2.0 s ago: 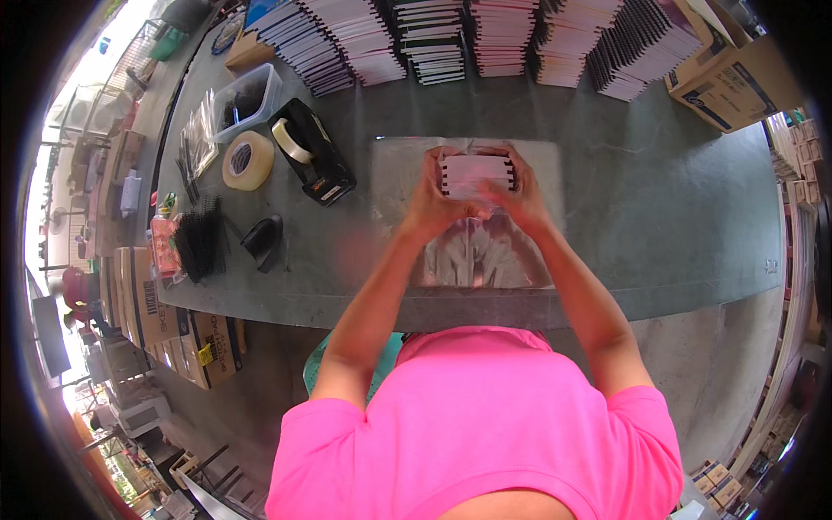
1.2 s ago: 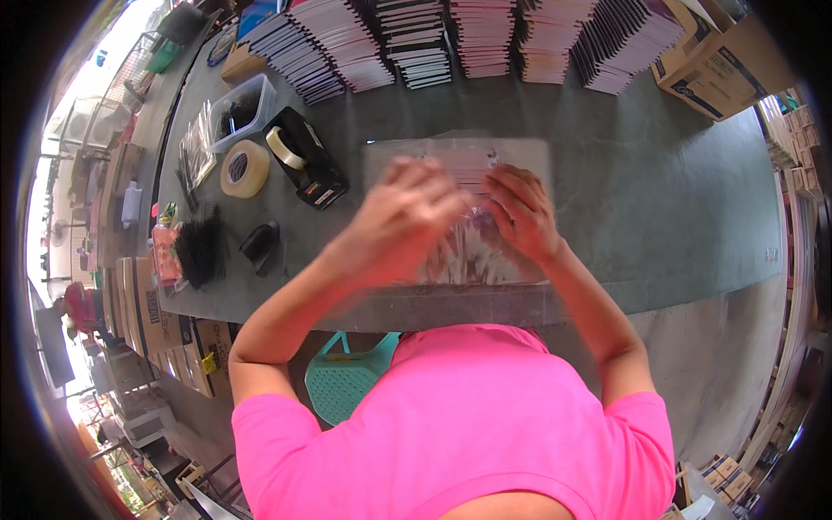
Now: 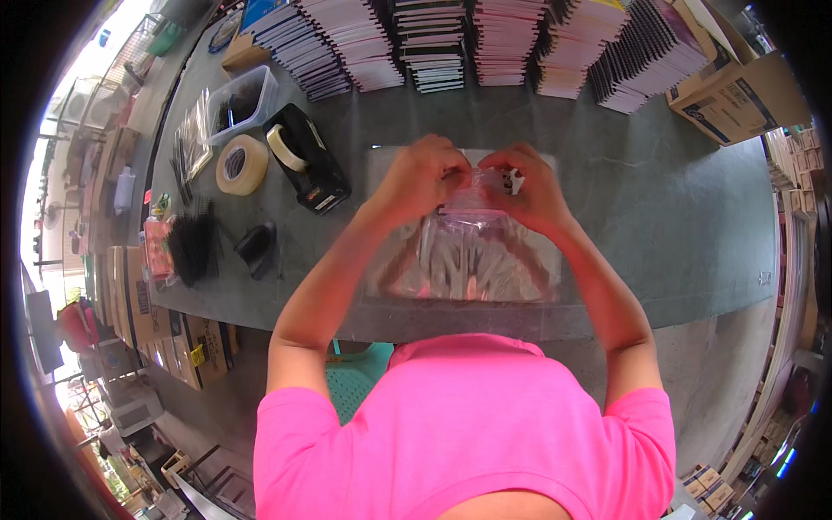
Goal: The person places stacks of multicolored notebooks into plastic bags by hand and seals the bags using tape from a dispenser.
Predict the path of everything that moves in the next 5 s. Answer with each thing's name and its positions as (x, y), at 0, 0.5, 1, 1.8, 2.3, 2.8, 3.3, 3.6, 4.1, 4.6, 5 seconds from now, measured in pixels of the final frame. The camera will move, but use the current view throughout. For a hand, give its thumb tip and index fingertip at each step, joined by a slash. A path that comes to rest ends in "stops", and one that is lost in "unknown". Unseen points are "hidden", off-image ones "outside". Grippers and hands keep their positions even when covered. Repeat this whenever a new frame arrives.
plastic-wrapped notebook bundle: (476, 191) (464, 198) (463, 205) (467, 202) (470, 206) (478, 200) (477, 221) (485, 214) (470, 210) (475, 214) (471, 206)
left hand: (458, 185)/(462, 164) (453, 233)/(466, 210) (296, 168)/(299, 179) (472, 207)/(475, 227) (509, 268)/(497, 271) (476, 207)/(464, 181) (443, 150)/(453, 170) (479, 241)/(496, 190) (443, 205)/(465, 195) (453, 180)/(462, 171) (448, 234)/(457, 216)
right hand: (491, 193)/(486, 164) (487, 220)/(472, 197) (477, 209)/(469, 200) (481, 213)/(471, 183) (458, 178)/(441, 121) (474, 211)/(486, 166) (557, 186)/(526, 184) (489, 246)/(514, 200) (495, 239)/(482, 211) (490, 239)/(481, 223) (483, 239)/(478, 224)

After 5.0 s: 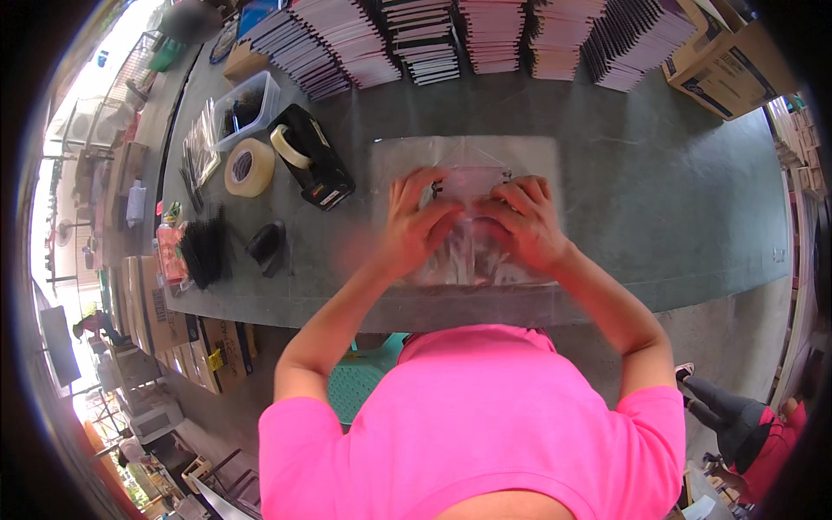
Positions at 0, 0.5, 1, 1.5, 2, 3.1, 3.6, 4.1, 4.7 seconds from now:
plastic-wrapped notebook bundle: (472, 190) (480, 184) (477, 209) (453, 209) (449, 212) (496, 193) (709, 242) (770, 228) (772, 212)
left hand: (452, 220)/(458, 200) (471, 186)/(470, 156) (495, 206)/(488, 200) (468, 236)/(466, 203) (315, 182)/(327, 186) (486, 218)/(468, 168) (600, 330)/(615, 316) (642, 273)/(644, 265) (641, 220)/(644, 210)
right hand: (487, 223)/(480, 207) (489, 172)/(503, 150) (501, 193)/(490, 172) (485, 204)/(464, 183) (489, 205)/(467, 179) (502, 172)/(503, 178) (667, 252)/(689, 228) (762, 234)/(767, 229) (713, 201)/(730, 198)

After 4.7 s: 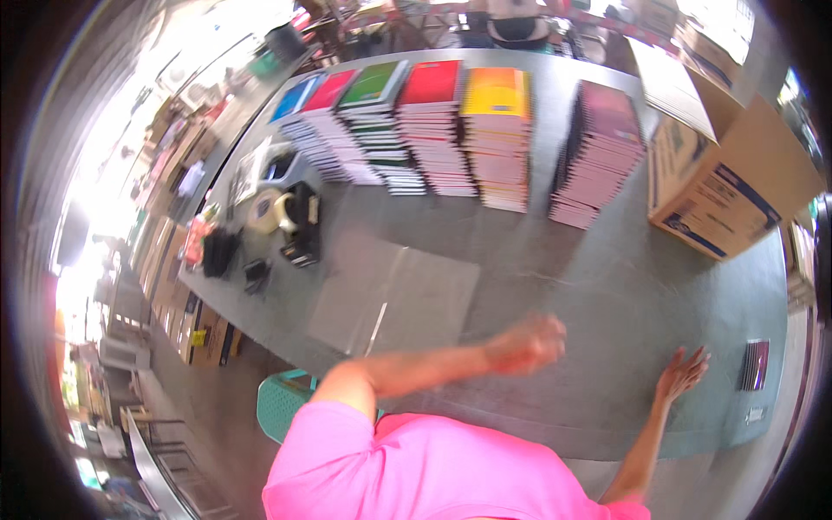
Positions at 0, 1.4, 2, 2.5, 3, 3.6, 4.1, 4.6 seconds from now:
stack of multicolored spiral notebooks: hidden (343, 230) (353, 217) (387, 241) (408, 250) (425, 300) (441, 268) (437, 255)
left hand: (549, 361)/(555, 351) (334, 220)/(347, 209) (342, 243)/(351, 221) (346, 163)/(346, 159) (352, 112)/(356, 106) (423, 308)/(446, 276) (439, 118)/(444, 102) (438, 109)/(432, 88)
right hand: (679, 350)/(703, 347) (371, 198)/(358, 193) (369, 213)/(367, 208) (434, 210)/(406, 209) (439, 230)/(419, 227) (450, 285)/(447, 274) (452, 262)/(448, 253) (454, 246)/(438, 237)

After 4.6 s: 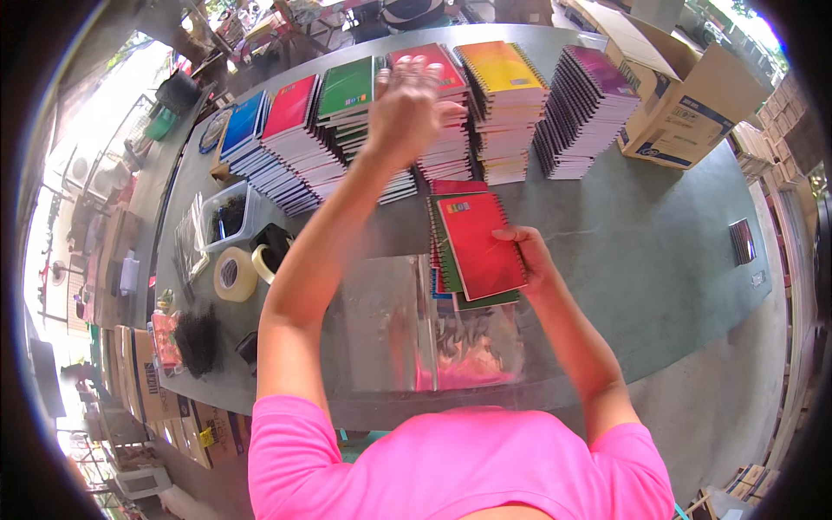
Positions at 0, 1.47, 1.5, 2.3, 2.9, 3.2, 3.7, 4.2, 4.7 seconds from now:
stack of multicolored spiral notebooks: (478, 247) (544, 270) (546, 270) (573, 285) (470, 333) (420, 314) (417, 339) (453, 331) (441, 307)
left hand: (449, 91)/(437, 68) (540, 138)/(548, 123) (539, 113)/(538, 90) (638, 99)/(647, 93) (453, 365)/(440, 313) (424, 351)/(376, 296) (426, 361)/(384, 314) (445, 353)/(420, 316) (444, 344)/(410, 301)
right hand: (496, 232)/(470, 228) (578, 261)/(545, 250) (577, 267)/(546, 253) (612, 262)/(572, 260) (492, 278)/(474, 274) (407, 355)/(435, 283) (404, 381)/(428, 307) (432, 363)/(455, 313) (435, 321)/(452, 305)

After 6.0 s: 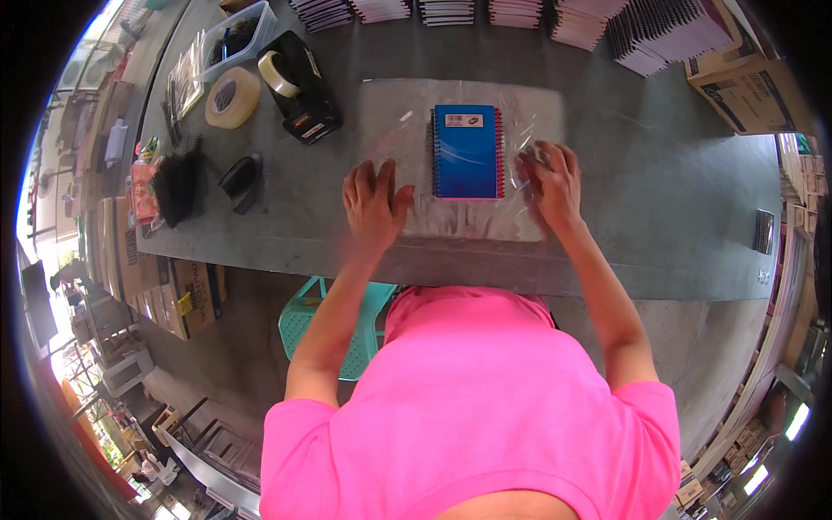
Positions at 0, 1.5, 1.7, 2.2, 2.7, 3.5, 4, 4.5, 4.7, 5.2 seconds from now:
left hand: (404, 193)/(387, 166) (439, 68)/(443, 48) (375, 142)/(374, 127) (390, 152)/(391, 151) (429, 158)/(419, 159) (474, 173)/(454, 168) (296, 110)/(300, 121) (317, 141)/(306, 149) (459, 131)/(437, 131) (441, 146)/(418, 141)
right hand: (530, 169)/(530, 155) (445, 209)/(463, 185) (462, 208)/(466, 188) (482, 167)/(465, 143) (471, 186)/(463, 132) (483, 156)/(463, 125) (480, 155)/(478, 141) (487, 160)/(480, 99) (476, 165)/(474, 97) (479, 190)/(489, 162)

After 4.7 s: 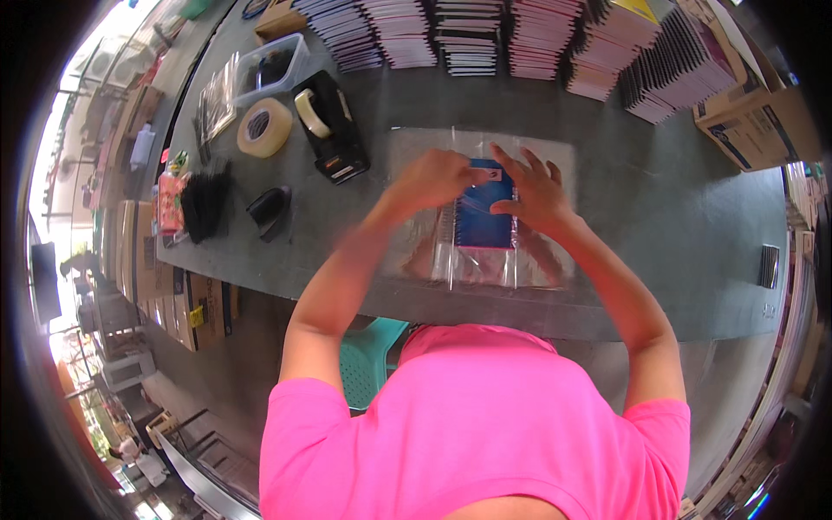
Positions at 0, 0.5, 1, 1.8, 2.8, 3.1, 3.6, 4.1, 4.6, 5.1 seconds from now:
stack of multicolored spiral notebooks: (485, 204) (481, 204) (453, 212) (493, 208) (499, 198) (501, 196) (499, 198) (502, 195) (508, 207) (505, 207)
clear plastic bag: (484, 212) (479, 211) (459, 223) (489, 208) (495, 207) (496, 207) (496, 208) (492, 209) (501, 222) (494, 213)
left hand: (479, 181)/(458, 179) (461, 194)/(439, 187) (419, 217)/(416, 225) (491, 250)/(493, 253) (494, 233)/(487, 176) (478, 230)/(467, 187) (473, 218)/(489, 191) (456, 228)/(463, 179) (458, 242)/(494, 237) (468, 173)/(503, 171)
right hand: (492, 213)/(494, 148) (493, 238)/(504, 211) (497, 196)/(503, 197) (477, 212)/(479, 181) (486, 234)/(519, 176) (506, 234)/(531, 202) (517, 231)/(509, 199) (517, 229)/(547, 203) (511, 234)/(507, 199) (511, 234)/(505, 201)

